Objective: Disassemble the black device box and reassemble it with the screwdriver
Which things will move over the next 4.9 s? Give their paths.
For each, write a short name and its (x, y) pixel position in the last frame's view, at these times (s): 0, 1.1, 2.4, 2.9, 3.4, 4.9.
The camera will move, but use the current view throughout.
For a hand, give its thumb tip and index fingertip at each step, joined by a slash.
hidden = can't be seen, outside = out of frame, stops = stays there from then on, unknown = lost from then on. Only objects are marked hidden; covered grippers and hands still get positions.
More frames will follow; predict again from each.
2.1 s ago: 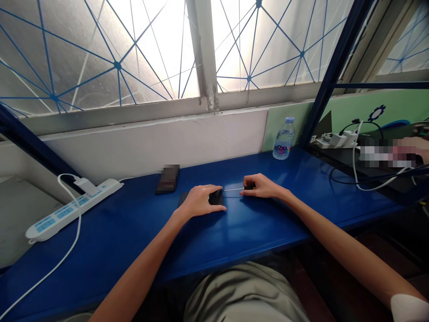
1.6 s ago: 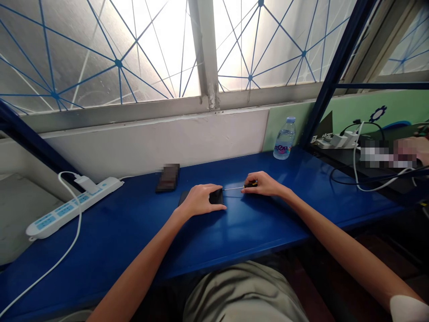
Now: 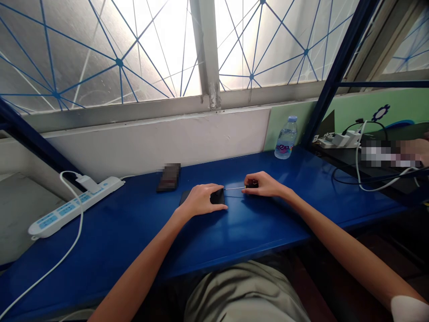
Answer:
right hand: (243, 191)/(248, 189) (246, 183)/(250, 186) (245, 191)/(254, 196) (244, 192)/(254, 197) (244, 199)/(253, 197) (243, 189)/(248, 193)

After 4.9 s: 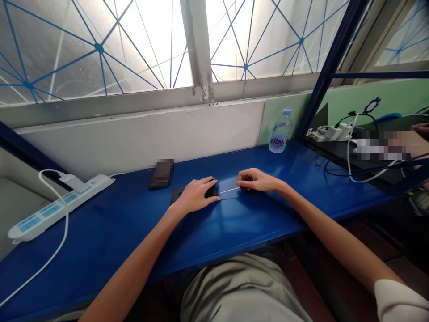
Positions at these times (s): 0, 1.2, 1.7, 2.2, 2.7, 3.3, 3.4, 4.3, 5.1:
right hand: (236, 184)/(242, 188) (237, 193)/(245, 192) (236, 192)/(243, 189) (239, 196)/(245, 190) (237, 189)/(242, 190) (236, 190)/(244, 191) (236, 186)/(244, 191) (237, 196)/(247, 190) (237, 193)/(245, 190)

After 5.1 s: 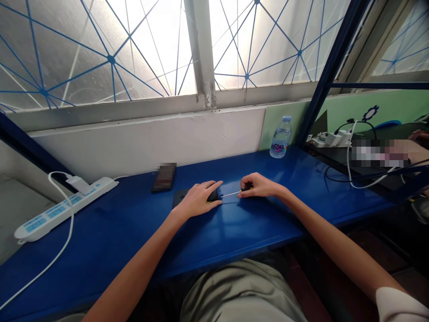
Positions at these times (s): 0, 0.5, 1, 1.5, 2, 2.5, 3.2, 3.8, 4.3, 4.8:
black device box: (196, 198) (196, 198) (196, 198) (195, 198) (195, 198) (196, 196) (204, 196) (208, 195) (198, 195) (199, 199)
screwdriver with black and yellow handle: (243, 191) (241, 192) (241, 191) (241, 191) (242, 189) (248, 177) stops
left hand: (221, 201)/(223, 182) (221, 201)/(223, 182) (221, 201)/(223, 182) (221, 201)/(222, 190) (221, 196)/(219, 198) (220, 200)/(220, 176) (224, 197)/(224, 179) (225, 197)/(226, 180) (212, 196)/(215, 180) (212, 191)/(209, 177)
right hand: (238, 197)/(247, 194) (236, 196)/(241, 192) (237, 195)/(245, 195) (237, 201)/(246, 191) (238, 197)/(247, 190) (242, 182)/(252, 181) stops

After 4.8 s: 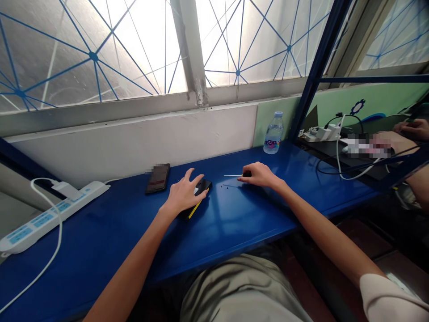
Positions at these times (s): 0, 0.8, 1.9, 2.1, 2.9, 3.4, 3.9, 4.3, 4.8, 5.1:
black device box: (194, 199) (201, 201) (194, 193) (194, 193) (191, 197) (189, 199) (184, 206) (186, 204) (189, 199) (188, 197)
screwdriver with black and yellow handle: (243, 175) (243, 175) (234, 188) (234, 187) (232, 185) (230, 185) (229, 187) (230, 185) stops
left hand: (207, 190)/(203, 176) (186, 203)/(206, 188) (183, 200)/(195, 183) (182, 199)/(194, 183) (212, 210)/(211, 188) (206, 210)/(208, 190) (209, 213)/(207, 192) (215, 208)/(208, 189) (200, 180)/(206, 183) (204, 181)/(205, 185)
right hand: (239, 179)/(246, 179) (239, 179)/(246, 179) (230, 188)/(244, 192) (230, 188)/(244, 192) (231, 185)/(233, 188) (228, 189)/(232, 189) (228, 193)/(233, 191) (228, 188)/(234, 190) (228, 186)/(232, 183) (228, 186)/(234, 186)

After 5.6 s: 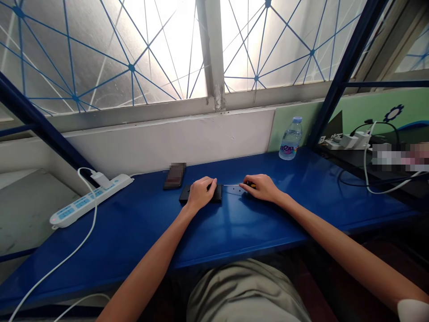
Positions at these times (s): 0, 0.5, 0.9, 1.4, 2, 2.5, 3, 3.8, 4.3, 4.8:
left hand: (217, 180)/(218, 186) (217, 181)/(218, 187) (216, 182)/(217, 187) (217, 182)/(218, 187) (221, 184)/(219, 187) (217, 184)/(218, 188) (217, 186)/(221, 186) (215, 187)/(222, 188) (222, 191)/(228, 192) (223, 191)/(228, 191)

